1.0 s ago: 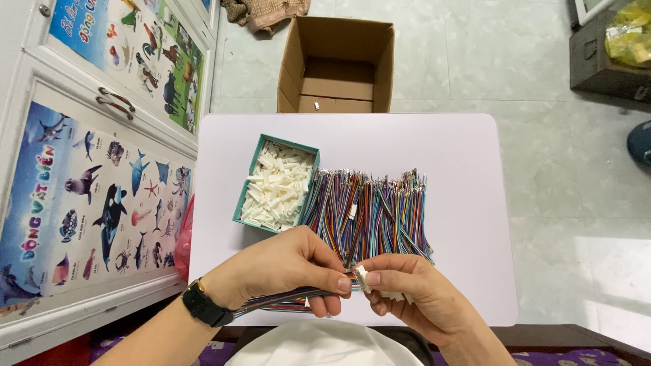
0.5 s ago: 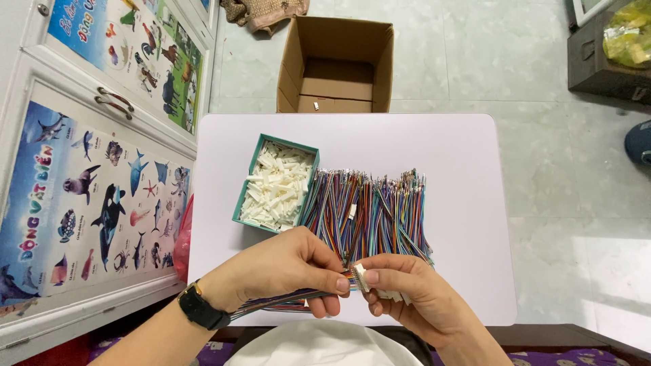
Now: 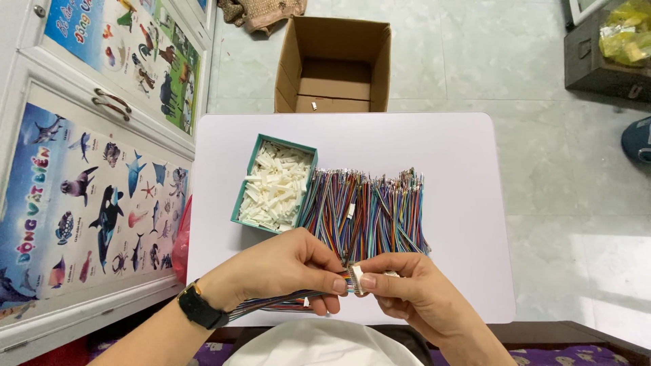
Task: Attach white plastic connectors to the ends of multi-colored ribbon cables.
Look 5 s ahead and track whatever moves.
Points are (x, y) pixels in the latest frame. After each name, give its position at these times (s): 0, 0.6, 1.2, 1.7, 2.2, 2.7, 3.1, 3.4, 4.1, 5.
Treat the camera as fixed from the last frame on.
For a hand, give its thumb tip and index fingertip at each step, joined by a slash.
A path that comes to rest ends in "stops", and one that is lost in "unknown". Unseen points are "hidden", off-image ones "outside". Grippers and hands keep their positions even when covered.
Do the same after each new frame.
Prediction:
multi-colored ribbon cable: (290, 298) (295, 299) (285, 283) (248, 281) (233, 278) stops
white plastic connector: (357, 280) (357, 273) (355, 262) (304, 282) hidden hidden hidden hidden hidden hidden
multi-colored ribbon cable: hidden hidden hidden hidden (334, 214) (355, 214) (348, 230) (343, 261) (339, 286) (329, 281)
handful of white plastic connectors: (392, 277) (397, 279) (385, 272) (407, 276) (355, 266) hidden hidden hidden hidden hidden
left hand: (341, 289)/(341, 298) (340, 284)/(340, 301) (336, 270)/(329, 281) (306, 272)/(298, 265) (328, 253)/(326, 246) (360, 257)/(372, 264) (352, 221)/(364, 226) (361, 220)/(373, 214) (369, 255)/(376, 257) (364, 247)/(372, 255)
right hand: (367, 282)/(358, 277) (363, 283)/(358, 275) (360, 270)/(354, 264) (396, 242)/(383, 254) (337, 240)/(332, 254) (366, 273)/(360, 292) (362, 283)/(353, 295) (375, 284)/(359, 280) (385, 226)/(362, 238) (382, 227)/(364, 231)

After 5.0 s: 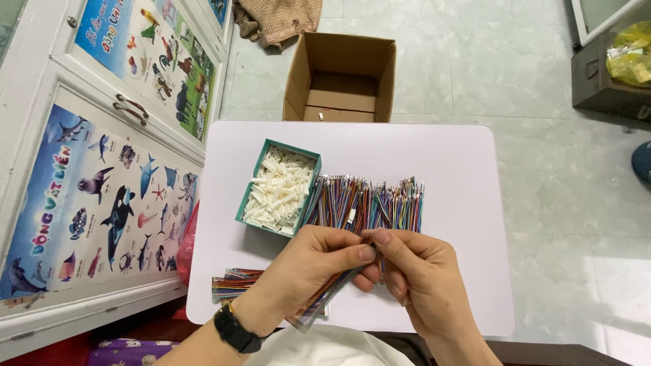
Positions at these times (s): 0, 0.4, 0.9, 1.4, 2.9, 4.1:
multi-colored ribbon cable: (332, 286) (327, 283) (324, 288) (318, 294) (299, 285) (289, 292)
white plastic connector: hidden hidden (382, 250) (366, 258) (371, 265) (359, 275)
handful of white plastic connectors: hidden (392, 269) (399, 273) (394, 288) hidden (395, 283)
left hand: (366, 253)/(374, 261) (363, 253)/(373, 251) (361, 262)/(369, 267) (365, 284)/(371, 286) (354, 279)/(353, 286) (347, 290)/(342, 299)
right hand: (385, 235)/(367, 239) (382, 240)/(365, 238) (389, 251)/(376, 238) (380, 268)/(373, 253) (378, 266)/(373, 261) (358, 284)/(356, 279)

